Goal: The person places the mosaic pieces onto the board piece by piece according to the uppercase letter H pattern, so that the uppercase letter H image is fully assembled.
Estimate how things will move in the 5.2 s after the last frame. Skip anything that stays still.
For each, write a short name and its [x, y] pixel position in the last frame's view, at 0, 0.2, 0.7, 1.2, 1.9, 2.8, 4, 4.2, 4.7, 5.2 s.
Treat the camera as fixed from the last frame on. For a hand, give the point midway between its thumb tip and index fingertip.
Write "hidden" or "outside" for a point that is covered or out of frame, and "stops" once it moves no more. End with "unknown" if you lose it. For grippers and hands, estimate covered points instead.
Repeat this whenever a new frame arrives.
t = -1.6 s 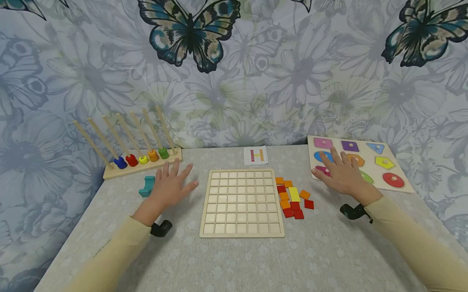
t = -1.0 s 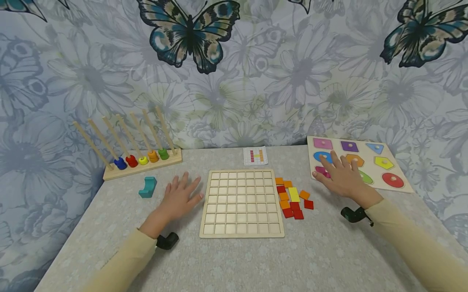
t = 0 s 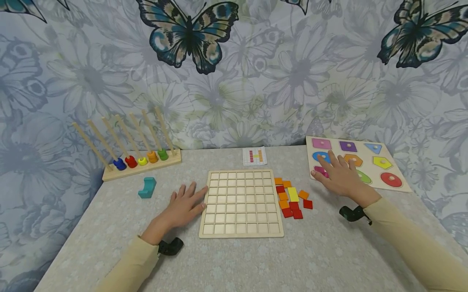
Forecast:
red square mosaic tile: [308, 204] [308, 204] [308, 204] [308, 204] [308, 204] [307, 203] [309, 201] [309, 201] [310, 200] [304, 193]
right hand: [308, 165] [309, 165] [306, 167] [303, 176] [300, 196] [301, 207] [301, 203] [302, 202] [302, 202] [296, 196]

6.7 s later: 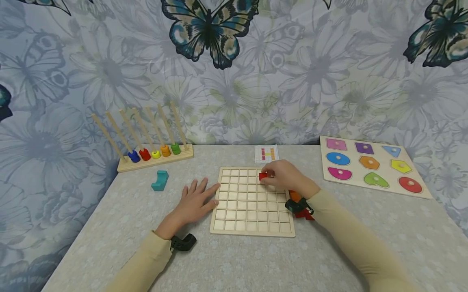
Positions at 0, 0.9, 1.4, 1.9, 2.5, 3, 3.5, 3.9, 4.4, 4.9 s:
red square mosaic tile: [263, 176] [251, 176] [244, 176] stops
right hand: [255, 179] [243, 178] [238, 178] [236, 179] [236, 180] [236, 179] [237, 179] [249, 176] [273, 184] [282, 186]

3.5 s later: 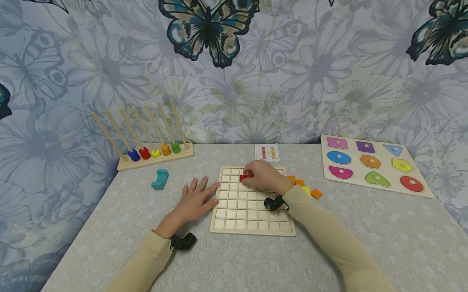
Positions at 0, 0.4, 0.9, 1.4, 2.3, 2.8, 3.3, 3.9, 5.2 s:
red square mosaic tile: hidden hidden hidden [292, 186] [293, 187] [293, 188] [294, 188] [295, 187] [255, 180]
right hand: [237, 178] [249, 176] [274, 184] [283, 186] [287, 189] [285, 190] [286, 191] [286, 190] [248, 183]

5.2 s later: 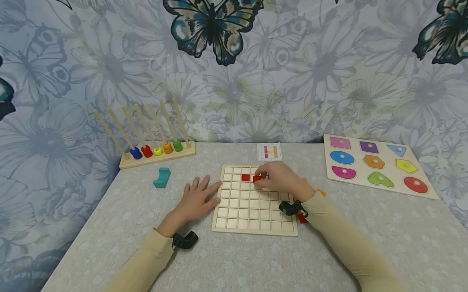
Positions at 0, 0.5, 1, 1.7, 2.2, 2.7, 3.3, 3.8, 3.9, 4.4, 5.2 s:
red square mosaic tile: [257, 178] [251, 181] [250, 183] [247, 184] stops
right hand: [250, 182] [244, 184] [241, 187] [239, 187] [239, 187] [239, 187] [239, 187] [239, 187] [240, 187] [240, 187] [275, 188]

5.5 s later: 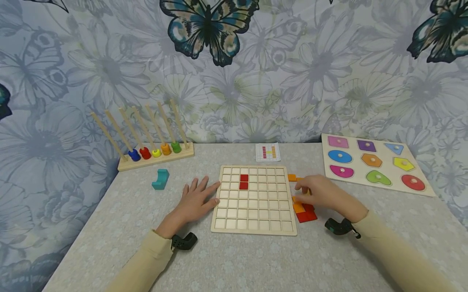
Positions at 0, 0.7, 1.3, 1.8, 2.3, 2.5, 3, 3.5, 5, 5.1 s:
red square mosaic tile: [309, 208] [309, 208] [309, 207] [311, 207] [312, 205] [312, 205] [312, 205] [308, 201] [259, 187] [258, 187]
right hand: [289, 196] [304, 207] [304, 208] [305, 209] [306, 208] [306, 207] [306, 207] [302, 204] [254, 188] [252, 187]

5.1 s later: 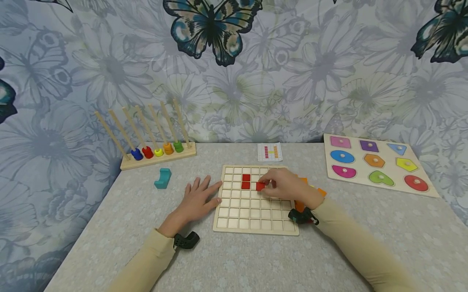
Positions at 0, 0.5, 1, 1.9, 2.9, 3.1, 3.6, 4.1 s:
red square mosaic tile: [260, 187] [253, 188] [249, 191] [246, 193] stops
right hand: [255, 187] [246, 189] [243, 193] [240, 194] [240, 194] [243, 192] [270, 194] [296, 203]

